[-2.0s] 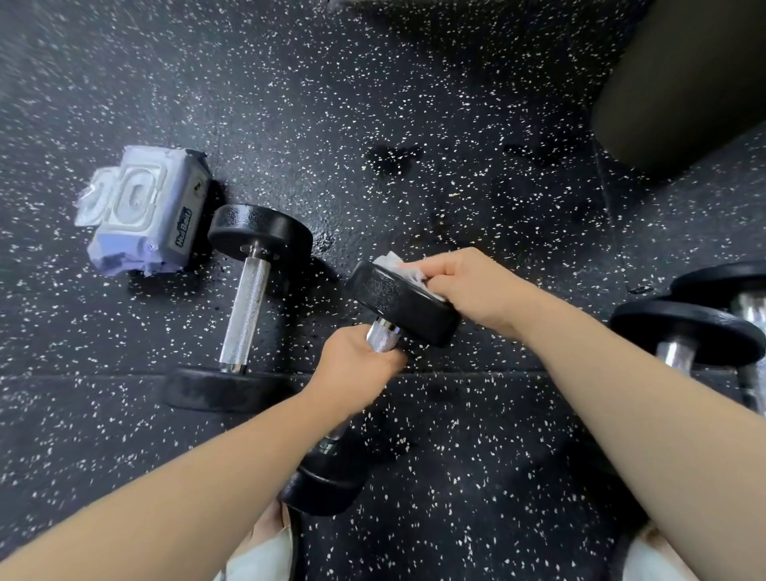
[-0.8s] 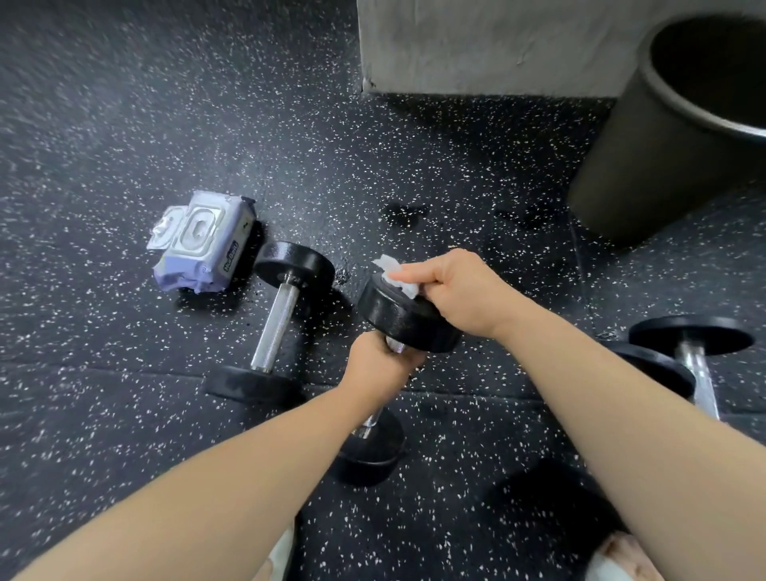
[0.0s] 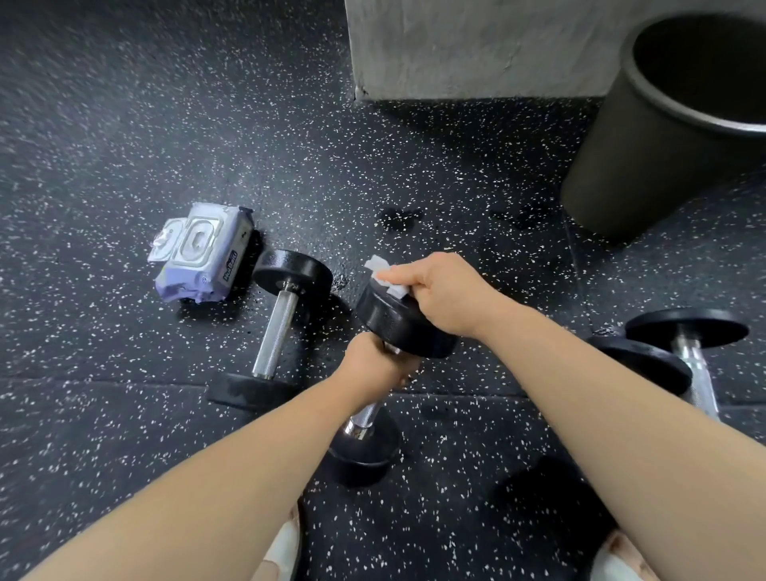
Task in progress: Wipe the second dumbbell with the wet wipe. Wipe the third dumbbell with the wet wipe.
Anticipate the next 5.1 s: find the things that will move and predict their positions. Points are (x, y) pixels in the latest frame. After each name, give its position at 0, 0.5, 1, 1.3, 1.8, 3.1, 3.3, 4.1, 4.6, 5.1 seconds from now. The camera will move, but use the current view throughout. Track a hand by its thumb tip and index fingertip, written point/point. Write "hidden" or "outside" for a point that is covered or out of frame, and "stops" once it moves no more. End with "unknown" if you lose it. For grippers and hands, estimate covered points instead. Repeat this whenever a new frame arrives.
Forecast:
black dumbbell with thick heads: (381, 381) (380, 379) (382, 374) (381, 373) (384, 353) (355, 351) stops
black dumbbell with thin plates: (644, 364) (644, 364) (644, 364) (644, 364) (644, 364) (644, 364) (644, 364) (650, 431) (575, 392) (500, 361)
white wet wipe: (387, 276) (414, 298) (406, 273) (453, 312) (441, 323) (376, 364) (413, 350) (620, 375) (567, 373) (514, 351)
left hand: (419, 361)/(409, 362) (413, 360)/(409, 360) (413, 359)/(407, 360) (413, 347)/(410, 352) (411, 329)/(400, 336) (362, 337)/(350, 354) (370, 329)/(362, 333) (654, 445)/(605, 432) (563, 404)/(545, 404) (488, 367)/(486, 370)
right hand: (420, 283)/(377, 278) (439, 326)/(416, 322) (438, 283)/(397, 274) (459, 316)/(438, 325) (453, 334)/(439, 340) (374, 349)/(376, 364) (422, 342)/(414, 342) (635, 374)/(613, 365) (590, 382)/(594, 381) (519, 339)/(513, 330)

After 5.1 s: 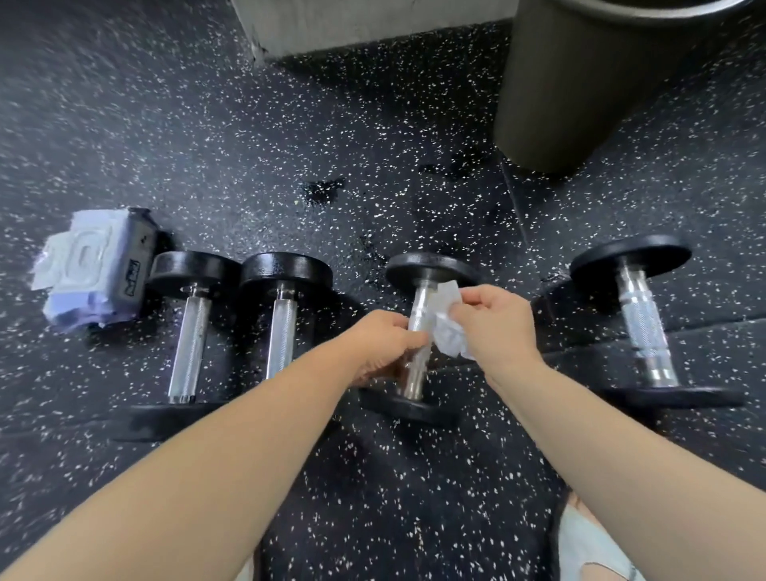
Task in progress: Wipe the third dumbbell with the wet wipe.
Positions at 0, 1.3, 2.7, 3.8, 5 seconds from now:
black dumbbell with thin plates: (419, 340) (379, 339) (416, 318) (368, 322) (407, 326)
white wet wipe: (448, 320) (388, 311) (444, 300) (412, 345) (434, 351)
left hand: (428, 341)/(428, 343) (389, 376)/(410, 357) (449, 359)/(438, 356) (366, 353)/(387, 349) (420, 342)/(417, 330)
right hand: (453, 306)/(443, 297) (394, 311)/(388, 312) (439, 294)/(422, 291) (406, 335)/(390, 337) (434, 348)/(412, 351)

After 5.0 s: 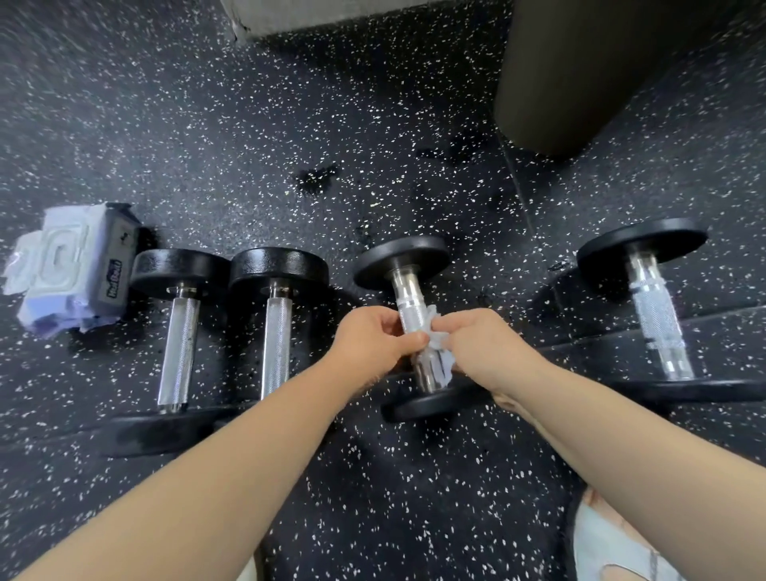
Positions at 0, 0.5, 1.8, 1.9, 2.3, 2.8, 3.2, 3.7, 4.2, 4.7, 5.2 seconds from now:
black dumbbell with thin plates: (418, 329) (391, 336) (390, 334) (391, 335) (407, 342) (406, 335) (394, 329) (382, 326) (401, 320) (392, 319) (384, 324)
white wet wipe: (439, 347) (415, 357) (415, 348) (416, 335) (433, 282) (430, 236) (423, 263) (423, 276) (444, 233) (424, 218) (431, 238)
left hand: (424, 339)/(421, 325) (384, 344)/(399, 338) (392, 336)/(397, 342) (408, 322)/(405, 320) (406, 281)/(420, 308) (430, 313)/(422, 293) (421, 310)/(409, 294) (413, 304)/(386, 276) (439, 303)/(419, 275) (418, 303)/(404, 282) (412, 295)/(394, 282)
right hand: (440, 344)/(416, 348) (404, 352)/(390, 373) (408, 346)/(397, 345) (416, 337)/(405, 326) (433, 294)/(411, 275) (453, 236)/(440, 239) (460, 227)/(417, 230) (440, 244)/(435, 244) (478, 210)/(429, 230) (469, 205)/(412, 224) (460, 201)/(420, 226)

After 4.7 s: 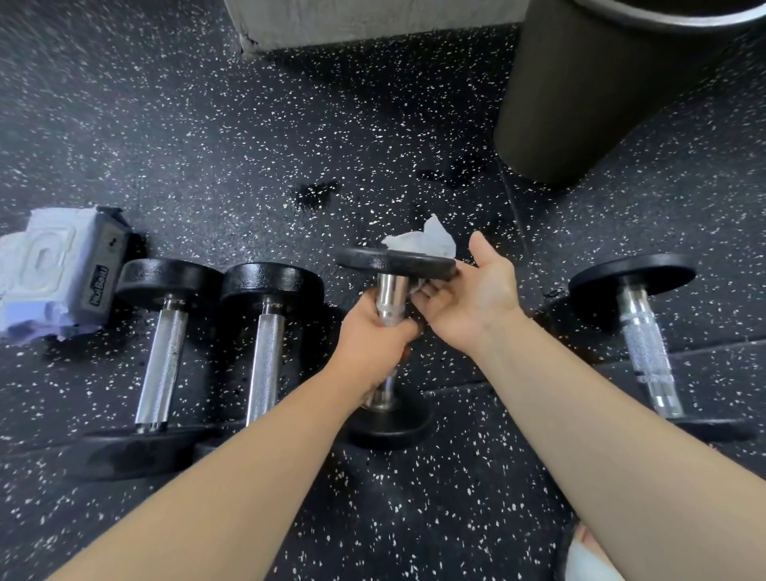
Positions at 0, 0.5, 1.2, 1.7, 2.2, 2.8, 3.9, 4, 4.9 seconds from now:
black dumbbell with thin plates: (388, 341) (380, 347) (385, 346) (370, 351) (386, 355) (375, 365) (376, 377) (373, 375) (382, 368)
white wet wipe: (425, 242) (432, 263) (441, 251) (421, 248) (430, 250) (406, 252) (419, 271) (436, 269) (446, 268)
left hand: (415, 326)/(402, 305) (410, 318)/(391, 304) (413, 332)/(397, 312) (383, 324)/(363, 308) (406, 330)/(391, 328) (395, 348)/(384, 333) (406, 351)/(395, 348) (395, 343)/(390, 346) (415, 336)/(393, 317)
right hand: (471, 231)/(413, 247) (465, 229)/(421, 249) (469, 223)/(416, 252) (441, 226)/(405, 253) (447, 219)/(410, 244) (438, 227)/(390, 249) (456, 243)/(396, 268) (457, 241)/(403, 273) (474, 237)/(421, 270)

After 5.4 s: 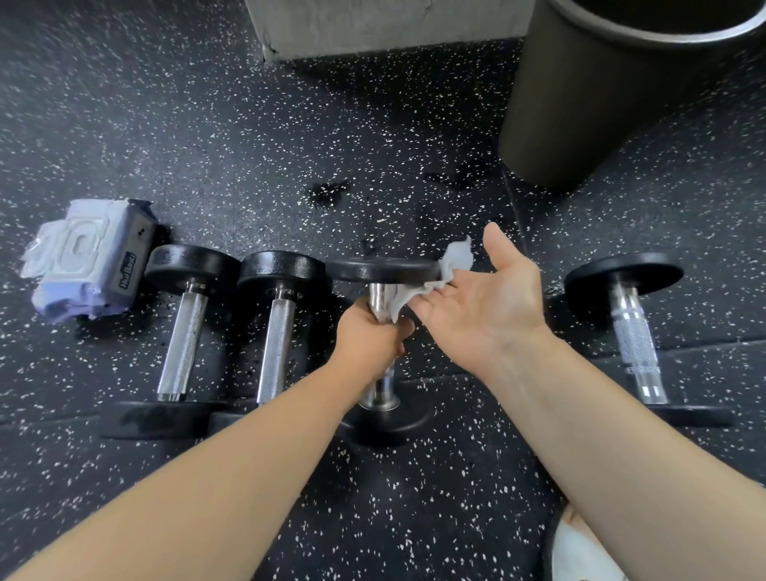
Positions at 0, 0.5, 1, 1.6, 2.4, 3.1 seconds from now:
black dumbbell with thin plates: (382, 347) (389, 343) (397, 338) (396, 353) stops
white wet wipe: (444, 266) (483, 288) (427, 238) (373, 241) (372, 239) (364, 240)
left hand: (411, 324)/(402, 311) (418, 323)/(405, 310) (426, 326)/(412, 314) (419, 334)/(410, 327) stops
right hand: (480, 227)/(412, 259) (506, 256)/(495, 272) (471, 256)/(440, 231) (383, 247)/(384, 294) (385, 245)/(381, 287) (374, 242)/(359, 269)

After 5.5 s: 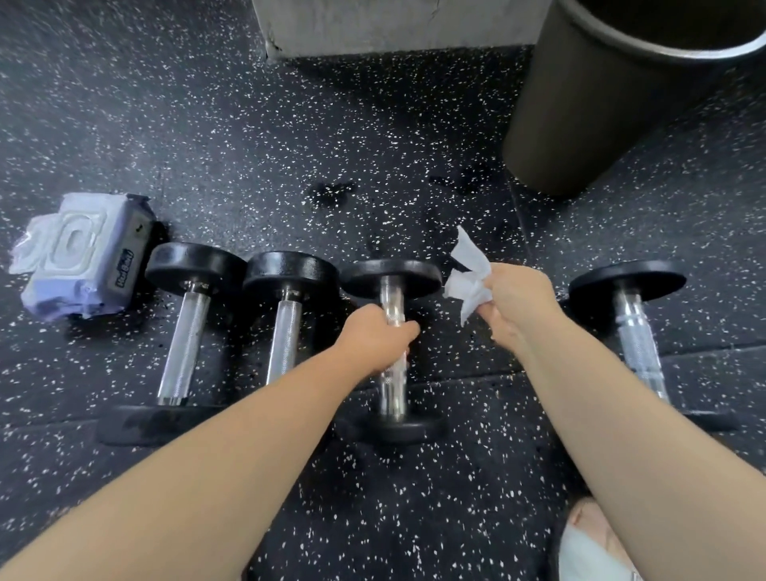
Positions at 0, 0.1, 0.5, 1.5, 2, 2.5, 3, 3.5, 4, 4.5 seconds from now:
black dumbbell with thin plates: (393, 350) (398, 361) (406, 366) (428, 349) (407, 368) (391, 364) (386, 374) (389, 380) (389, 362) (403, 372)
white wet wipe: (468, 276) (480, 278) (487, 297) (554, 302) (524, 312) (415, 297) (426, 287) (420, 282) (448, 263) (443, 273)
left hand: (414, 323)/(394, 339) (419, 339)/(398, 355) (417, 349)/(386, 352) (450, 370)/(451, 360) (433, 341)/(412, 357) (413, 355)/(400, 343) (410, 359)/(394, 351) (415, 371)/(403, 353) (422, 344)/(385, 308) (437, 354)/(414, 329)
right hand: (481, 283)/(483, 270) (494, 287)/(488, 275) (504, 324)/(499, 310) (570, 328)/(544, 296) (536, 329)/(520, 311) (429, 306)/(418, 293) (421, 305)/(409, 289) (436, 291)/(413, 295) (434, 269)/(426, 265) (437, 281)/(423, 280)

